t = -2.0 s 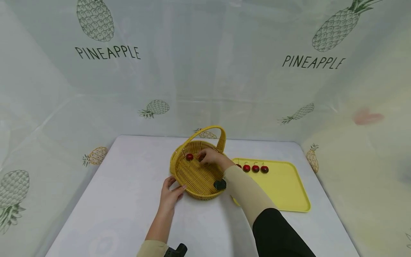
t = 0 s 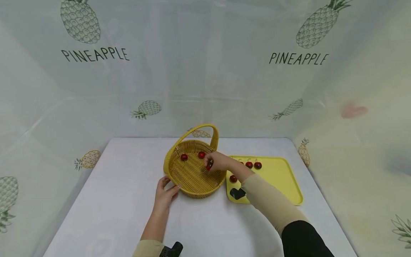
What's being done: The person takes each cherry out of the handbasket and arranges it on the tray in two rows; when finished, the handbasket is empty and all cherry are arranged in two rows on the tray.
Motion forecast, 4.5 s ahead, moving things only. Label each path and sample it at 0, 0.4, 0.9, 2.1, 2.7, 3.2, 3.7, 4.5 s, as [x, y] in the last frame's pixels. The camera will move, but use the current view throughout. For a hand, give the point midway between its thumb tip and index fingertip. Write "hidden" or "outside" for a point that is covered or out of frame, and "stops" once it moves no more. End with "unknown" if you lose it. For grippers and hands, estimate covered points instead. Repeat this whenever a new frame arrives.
red cherry: [209, 166] [213, 168] [222, 169] [240, 173] [244, 177] stops
right hand: [208, 172] [213, 172] [222, 173] [240, 176] [244, 181] stops

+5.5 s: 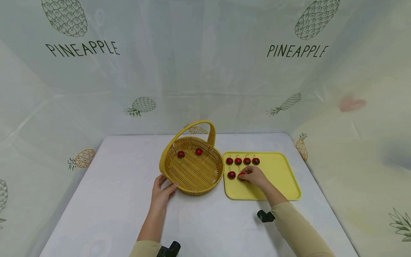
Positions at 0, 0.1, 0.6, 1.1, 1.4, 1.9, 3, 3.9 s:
right hand: [242, 176] [242, 177] [243, 179] [242, 178] [243, 177] [243, 174] [241, 178] [218, 161]

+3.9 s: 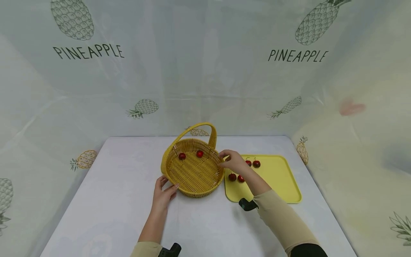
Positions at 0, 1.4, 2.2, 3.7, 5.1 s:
red cherry: [182, 156] [180, 156] [180, 157] [185, 159] [198, 166]
right hand: [219, 162] [181, 162] [177, 161] [183, 163] [197, 170]

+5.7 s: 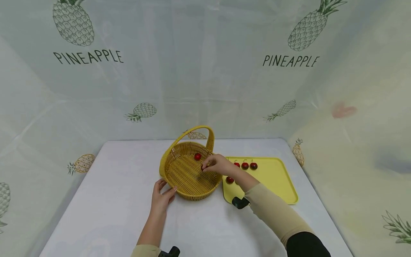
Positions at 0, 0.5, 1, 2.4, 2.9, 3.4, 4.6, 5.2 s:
red cherry: [204, 168] [216, 168] [228, 172] [248, 176] stops
right hand: [203, 171] [216, 172] [228, 174] [247, 176] [250, 177] stops

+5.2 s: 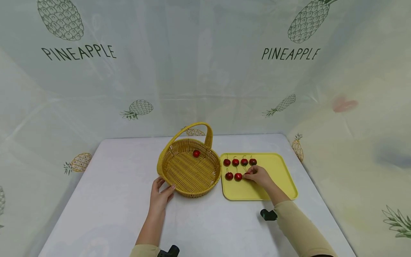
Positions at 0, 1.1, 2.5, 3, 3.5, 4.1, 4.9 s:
right hand: [248, 176] [249, 178] [232, 165] [213, 162] [200, 159] [192, 157] [189, 161]

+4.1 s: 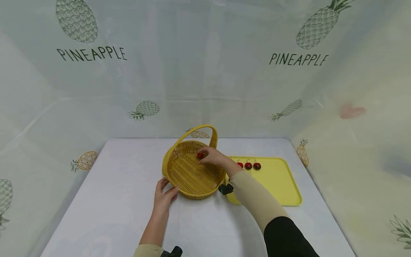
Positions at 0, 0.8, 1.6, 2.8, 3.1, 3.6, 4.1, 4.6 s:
red cherry: [200, 156] [199, 157] [197, 165] [208, 168] [212, 170] [222, 173] [232, 175] [243, 176]
right hand: [197, 159] [194, 162] [195, 170] [206, 174] [209, 177] [219, 178] [230, 178] [242, 178]

